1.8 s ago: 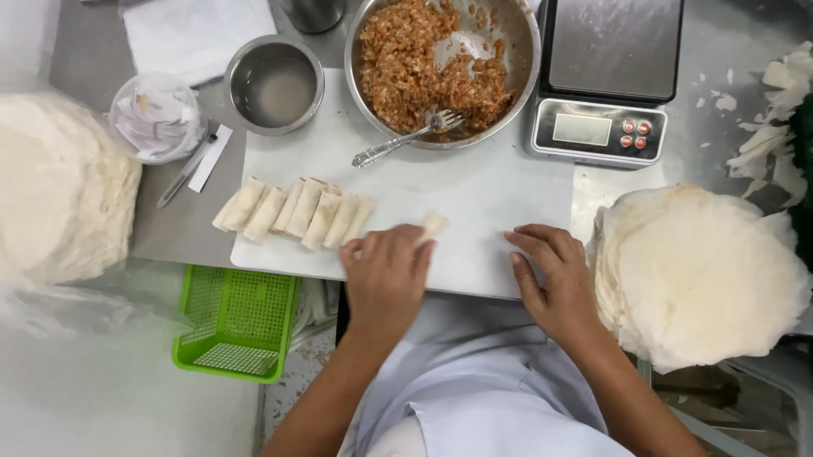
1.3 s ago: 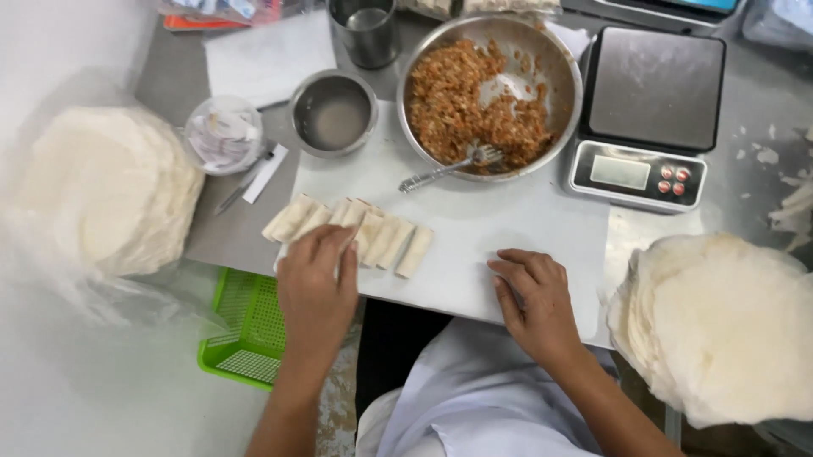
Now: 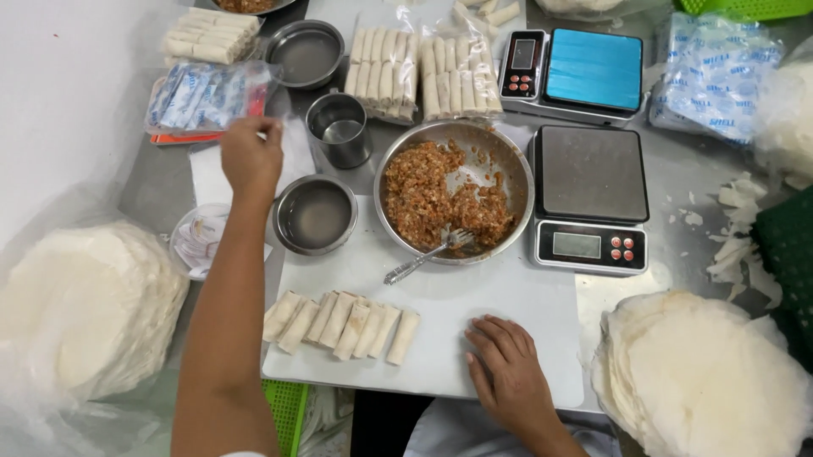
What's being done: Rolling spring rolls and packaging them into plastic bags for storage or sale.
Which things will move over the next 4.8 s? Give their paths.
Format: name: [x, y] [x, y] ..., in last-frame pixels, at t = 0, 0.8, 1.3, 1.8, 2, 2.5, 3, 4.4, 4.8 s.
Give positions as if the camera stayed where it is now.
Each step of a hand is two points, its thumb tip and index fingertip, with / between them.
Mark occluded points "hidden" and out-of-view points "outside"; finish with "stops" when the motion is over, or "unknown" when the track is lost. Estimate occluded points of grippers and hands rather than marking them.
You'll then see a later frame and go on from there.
clear plastic bag: [260, 163] [461, 337] [679, 296] [528, 331] [544, 332] stops
spring roll: [403, 336] [403, 336] [403, 336] [426, 335] [456, 364] [452, 358] [445, 352] [490, 359] [481, 358]
spring roll: [384, 331] [384, 331] [384, 331] [384, 331] [384, 331] [384, 331] [424, 355] [474, 358] [464, 359]
left hand: [276, 124]/[278, 125] [410, 353]/[419, 351] [359, 375]/[359, 358] [425, 356]/[414, 328] [447, 376]/[445, 354] [367, 345]/[351, 331] [423, 367]/[409, 338] [378, 334]/[373, 316] [363, 329]/[352, 308]
right hand: [469, 357]/[466, 333] [540, 384]/[525, 373] [590, 371]/[591, 354] [483, 392]/[476, 369] [462, 369]/[448, 350] [465, 357]/[446, 343] [456, 362]/[450, 336] [479, 357]/[470, 335] [470, 358]/[459, 335]

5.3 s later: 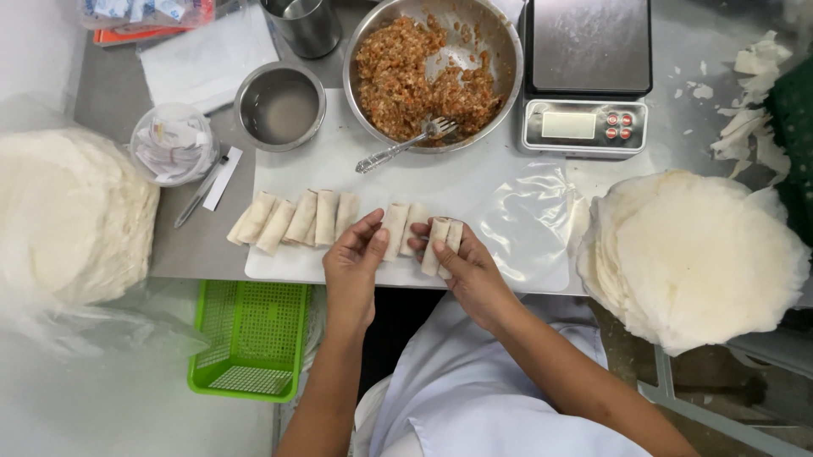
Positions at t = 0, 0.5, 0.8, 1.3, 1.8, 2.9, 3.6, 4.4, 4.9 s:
clear plastic bag: [526, 222] [526, 222] [526, 222] [526, 222] [526, 222] [526, 222] [526, 222] [526, 222] [510, 230]
spring roll: [452, 246] [461, 245] [474, 245] [480, 242] [478, 242] [505, 244] [502, 249] [513, 241] [361, 231]
spring roll: [434, 246] [444, 246] [460, 241] [464, 242] [464, 239] [491, 244] [487, 246] [496, 236] [346, 227]
spring roll: hidden [426, 244] [447, 243] [447, 242] [446, 244] [477, 243] [473, 242] [483, 230] [332, 226]
spring roll: [414, 227] [414, 227] [414, 227] [414, 227] [428, 241] [463, 243] [462, 237] [474, 223] [320, 225]
spring roll: [394, 230] [394, 230] [394, 230] [394, 230] [394, 230] [451, 242] [450, 232] [465, 217] [307, 226]
left hand: [386, 231]/[378, 211] [427, 251]/[416, 225] [435, 264]/[438, 230] [383, 222]/[371, 194] [423, 247]/[414, 216] [446, 251]/[438, 221] [438, 242]/[440, 215] [490, 264]/[446, 193] [344, 253]/[298, 212]
right hand: [434, 240]/[425, 221] [440, 242]/[433, 219] [446, 249]/[448, 227] [448, 241]/[449, 218] [445, 246]/[453, 221] [460, 250]/[476, 224] [474, 245]/[476, 218] [513, 225]/[486, 192] [476, 301]/[470, 292]

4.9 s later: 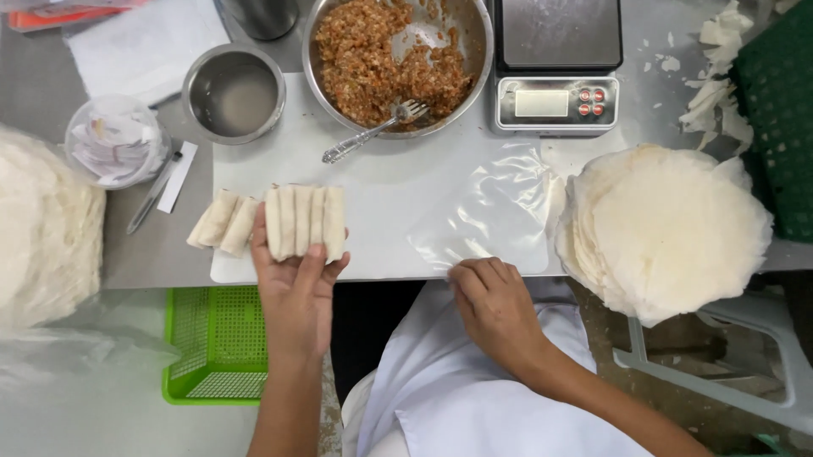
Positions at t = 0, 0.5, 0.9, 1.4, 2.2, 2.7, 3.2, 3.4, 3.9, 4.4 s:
clear plastic bag: [489, 213] [487, 222] [483, 228] [443, 224] [452, 237] [450, 250] [398, 327] [396, 330] [460, 269] [475, 267]
spring roll: [334, 223] [458, 352] [456, 357] hidden hidden [499, 218] [460, 338] [462, 347] hidden hidden
spring roll: [318, 220] [448, 339] [449, 341] hidden hidden [485, 210] [457, 324] [460, 335] hidden hidden
spring roll: [302, 220] [438, 328] [441, 328] [435, 322] [459, 249] [474, 204] [452, 311] [456, 321] hidden hidden
spring roll: [287, 220] [428, 317] [434, 316] [431, 312] [451, 242] [463, 199] [451, 296] [455, 308] hidden hidden
spring roll: [273, 222] [415, 307] [421, 306] [419, 303] [437, 238] [448, 198] [444, 284] [449, 296] hidden hidden
left hand: [317, 247]/[264, 206] [429, 359]/[420, 289] [431, 355]/[431, 290] [433, 342]/[422, 286] [450, 271]/[422, 220] [480, 224]/[448, 181] [441, 334]/[461, 269] [440, 348]/[470, 289] [337, 260]/[348, 241] [302, 225]/[287, 213]
right hand: [458, 287]/[451, 278] [480, 285]/[476, 289] [469, 296]/[470, 295] [450, 295]/[451, 294] [432, 311]/[429, 312] [417, 322]/[425, 333] [469, 246]/[433, 265] [493, 242]/[438, 253] [580, 215]/[525, 221] [590, 220]/[537, 223]

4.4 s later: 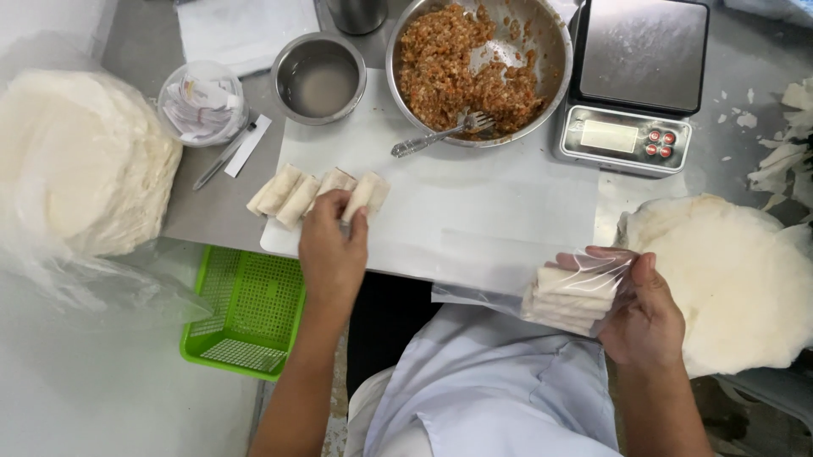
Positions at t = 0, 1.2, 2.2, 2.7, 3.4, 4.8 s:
clear plastic bag: [527, 282] [495, 305] [468, 257] [474, 251] hidden [499, 256]
spring roll: hidden [545, 346] [510, 292] [503, 291] hidden [534, 288]
spring roll: hidden [546, 334] [506, 277] [503, 277] hidden [531, 274]
spring roll: hidden [547, 321] [504, 263] [503, 263] hidden [528, 261]
spring roll: hidden [547, 308] [502, 249] [504, 250] hidden [526, 246]
spring roll: hidden [556, 296] [498, 237] [504, 236] hidden [522, 233]
spring roll: [360, 197] [506, 288] [491, 224] [503, 222] hidden [520, 217]
left hand: [361, 211]/[349, 198] [473, 295]/[475, 320] [449, 251]/[455, 225] [426, 223]/[434, 232] [494, 206]/[471, 228] [453, 223]/[478, 240]
right hand: [649, 258]/[592, 253] [609, 254]/[549, 237] [542, 255]/[553, 209] [541, 264]/[549, 223] [580, 299]/[572, 282] [567, 252]/[559, 217]

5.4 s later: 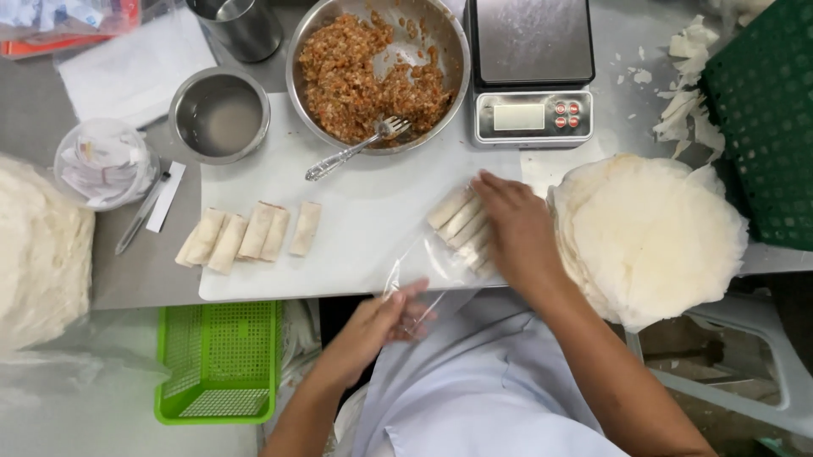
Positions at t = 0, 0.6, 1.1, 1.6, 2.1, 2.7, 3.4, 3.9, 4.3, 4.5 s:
clear plastic bag: [442, 248] [455, 253] [449, 298] [445, 295] [331, 334] [221, 320] hidden hidden hidden hidden
spring roll: [491, 262] [505, 255] [485, 315] hidden hidden hidden hidden hidden hidden hidden
spring roll: [483, 252] [493, 246] [468, 318] hidden hidden hidden hidden hidden hidden hidden
spring roll: [475, 240] [481, 236] [451, 322] hidden hidden hidden hidden hidden hidden hidden
spring roll: [466, 230] [471, 229] [433, 327] hidden hidden hidden hidden hidden hidden hidden
spring roll: [459, 218] [460, 221] [414, 333] hidden hidden hidden hidden hidden hidden hidden
spring roll: [450, 207] [448, 210] [397, 341] hidden hidden hidden hidden hidden hidden hidden
left hand: [400, 292]/[426, 282] [322, 310]/[340, 283] [417, 306]/[441, 300] [424, 272]/[436, 256] [300, 352]/[315, 326] [202, 328]/[204, 322] [152, 328]/[145, 317] [141, 56]/[183, 50] [194, 49]/[186, 62] [168, 62]/[178, 62]
right hand: [507, 230]/[474, 181] [442, 297]/[419, 287] [500, 246]/[430, 243] [440, 283]/[434, 241] [465, 249]/[459, 226] [436, 246]/[428, 235] [429, 255]/[416, 245] [425, 260]/[417, 246] [421, 256]/[414, 242] [419, 252]/[414, 239]

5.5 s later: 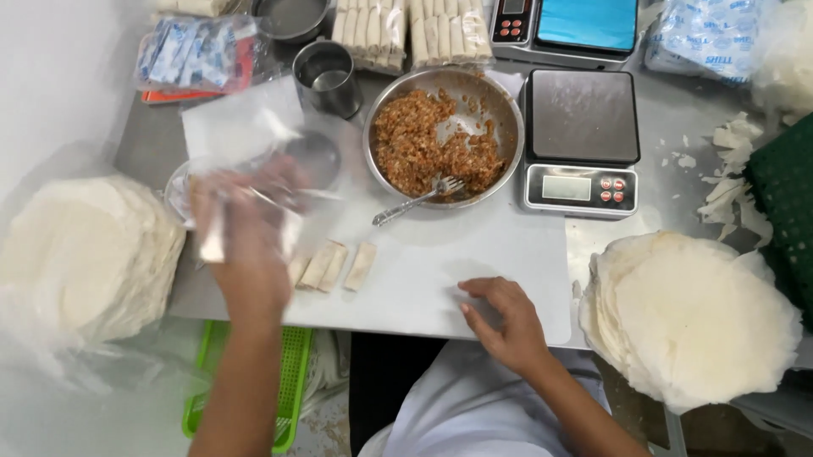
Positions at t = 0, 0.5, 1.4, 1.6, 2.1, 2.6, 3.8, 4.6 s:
clear plastic bag: [264, 197] [467, 295] [528, 277] stops
spring roll: [360, 267] [360, 267] [429, 297] [436, 307] [439, 303] [443, 298] [482, 297] [483, 298]
spring roll: [318, 264] [318, 264] [318, 264] [318, 264] [333, 261] [425, 290] [422, 282] [405, 266]
left hand: [245, 191]/[253, 190] [363, 308]/[380, 302] [422, 306]/[417, 287] [411, 303]/[422, 296] [338, 277]/[328, 267] [430, 305]/[421, 280] [420, 297]/[412, 261] [402, 272]/[386, 240]
right hand: [463, 307]/[462, 288] [524, 308]/[530, 317] [439, 310]/[430, 289] [434, 310]/[430, 296] [448, 299]/[433, 280] [450, 298]/[447, 276] [485, 285]/[464, 265] [497, 284]/[470, 269]

